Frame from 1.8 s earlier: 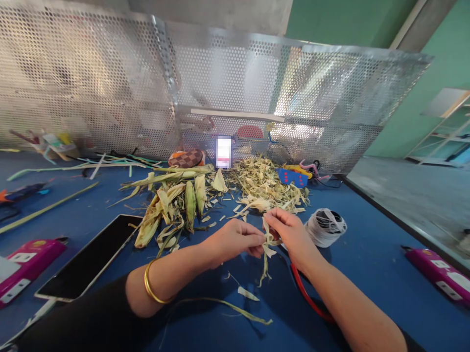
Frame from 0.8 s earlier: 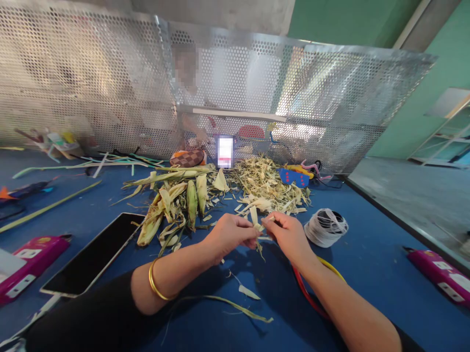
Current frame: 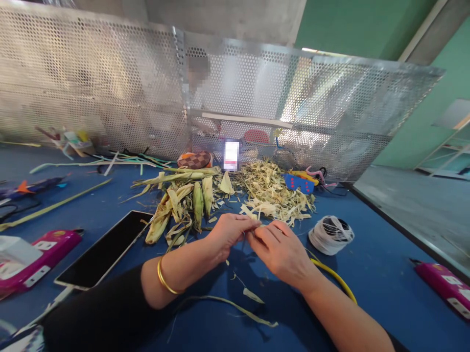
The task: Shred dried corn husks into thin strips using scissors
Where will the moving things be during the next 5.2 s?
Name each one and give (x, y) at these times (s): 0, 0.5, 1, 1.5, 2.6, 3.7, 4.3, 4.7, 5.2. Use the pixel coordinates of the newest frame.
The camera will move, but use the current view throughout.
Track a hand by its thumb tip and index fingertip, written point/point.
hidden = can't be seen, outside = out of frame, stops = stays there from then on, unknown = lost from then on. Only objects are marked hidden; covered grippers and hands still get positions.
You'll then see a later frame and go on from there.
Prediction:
knotted corn husk strip: (254, 222) (255, 222) (256, 217) (257, 224) (265, 233) (261, 230) (258, 223) stops
left hand: (265, 223)/(258, 230) (262, 218)/(261, 226) (263, 219)/(259, 228) (265, 227)/(256, 237) (271, 234)/(267, 241) (266, 228)/(263, 238) (263, 216)/(263, 229) (267, 224)/(262, 229) (266, 221)/(263, 226)
right hand: (254, 240)/(247, 237) (261, 242)/(251, 242) (268, 225)/(265, 213) (264, 229)/(266, 238) (272, 218)/(271, 218) (266, 220)/(263, 226) (276, 217)/(270, 213) (254, 241)/(243, 236) (256, 243)/(247, 242)

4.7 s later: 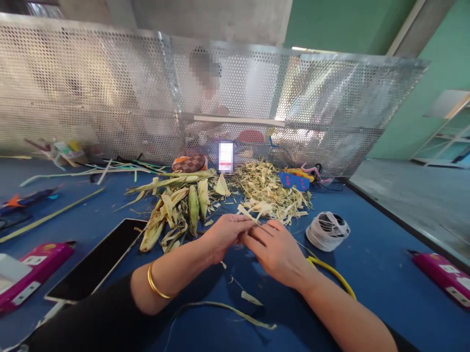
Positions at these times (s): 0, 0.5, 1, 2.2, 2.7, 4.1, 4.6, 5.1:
knotted corn husk strip: (254, 221) (252, 222) (250, 223) (256, 223) (257, 223) (257, 223) (260, 230) (264, 241)
left hand: (262, 224)/(257, 229) (260, 221)/(258, 227) (254, 215)/(252, 225) (257, 213)/(259, 222) (258, 222)/(258, 222) (260, 217)/(258, 225) (263, 231)/(263, 239) (268, 242)/(264, 253)
right hand: (250, 243)/(239, 238) (252, 244)/(243, 244) (257, 231)/(261, 244) (256, 228)/(253, 235) (262, 227)/(254, 231) (261, 230)/(255, 228) (271, 214)/(267, 215) (261, 224)/(268, 234)

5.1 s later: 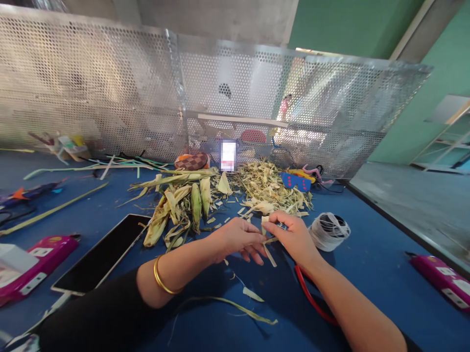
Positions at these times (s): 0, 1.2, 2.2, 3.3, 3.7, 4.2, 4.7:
knotted corn husk strip: (266, 240) (255, 219) (248, 242) (240, 236) stops
long twisted husk strand: (232, 303) (232, 303) (232, 303) (232, 303) (222, 285) (209, 288) (212, 284)
left hand: (270, 241)/(266, 251) (256, 216)/(254, 228) (242, 242)/(253, 242) (153, 264)/(162, 269) (175, 295)/(176, 299) (167, 236)/(168, 243) (201, 220)/(196, 219)
right hand: (263, 223)/(270, 232) (288, 208)/(283, 200) (277, 243)/(272, 243) (258, 280)/(254, 269) (255, 302)/(252, 316) (242, 262)/(241, 258) (237, 252)/(237, 243)

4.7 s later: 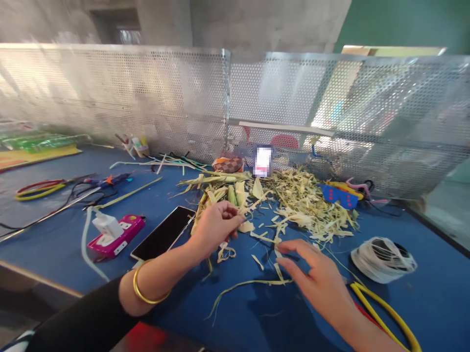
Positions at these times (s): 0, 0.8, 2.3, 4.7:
broad triangular corn husk: (258, 190) (258, 190) (306, 205) (267, 213)
left hand: (245, 220)/(240, 219) (233, 200)/(231, 203) (300, 214)/(292, 214) unknown
right hand: (278, 257)/(277, 248) (290, 263)/(283, 251) (307, 220)/(302, 222) (296, 225)/(294, 213)

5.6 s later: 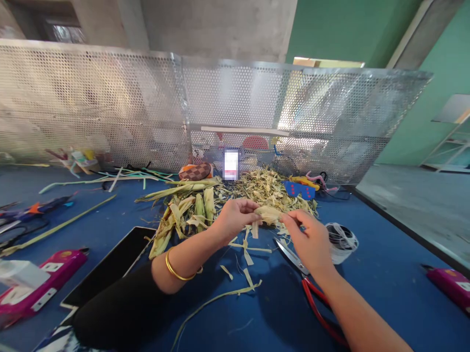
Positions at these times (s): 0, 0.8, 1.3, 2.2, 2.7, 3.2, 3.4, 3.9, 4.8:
red and yellow scissors: (306, 280) (306, 280) (306, 280) (306, 280) (306, 280) (306, 280) (306, 280) (306, 280) (324, 276)
pale corn husk piece: (269, 214) (271, 217) (272, 225) (269, 217) (270, 219) (267, 221) (270, 222) (273, 215) (258, 196)
left hand: (262, 219)/(261, 213) (263, 222)/(258, 227) (267, 229)/(261, 231) (262, 211)/(257, 225) (270, 223)/(261, 214) (265, 228)/(258, 237) (271, 231)/(265, 240) (255, 217)/(249, 222) (251, 204)/(249, 212)
right hand: (283, 217)/(283, 227) (277, 222)/(277, 212) (279, 225)/(281, 235) (283, 219)/(282, 226) (278, 222)/(277, 229) (271, 227)/(269, 234) (274, 226)/(275, 237) (301, 220)/(301, 225) (327, 295)/(313, 261)

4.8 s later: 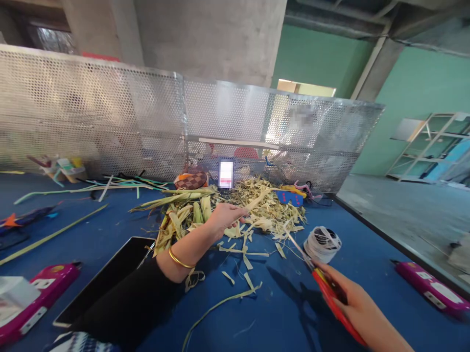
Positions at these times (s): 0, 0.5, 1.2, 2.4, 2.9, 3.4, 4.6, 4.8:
red and yellow scissors: (316, 271) (277, 237) (276, 233) (280, 230) stops
pale corn husk piece: (256, 202) (259, 208) (250, 215) (258, 217) (247, 213) (264, 234) (264, 238) (262, 227)
left hand: (250, 211)/(248, 218) (252, 214)/(252, 220) (251, 215)/(250, 221) (259, 213)/(255, 213) (255, 215)/(249, 223) (270, 234)/(263, 241) (270, 239)/(266, 243) (269, 229)/(265, 232)
right hand: (319, 290)/(305, 260) (270, 244)/(269, 235) (267, 236)/(266, 232) (264, 222)/(264, 227) (278, 216)/(278, 228) (265, 222)/(264, 225) (294, 205)/(292, 206) (278, 211)/(275, 211)

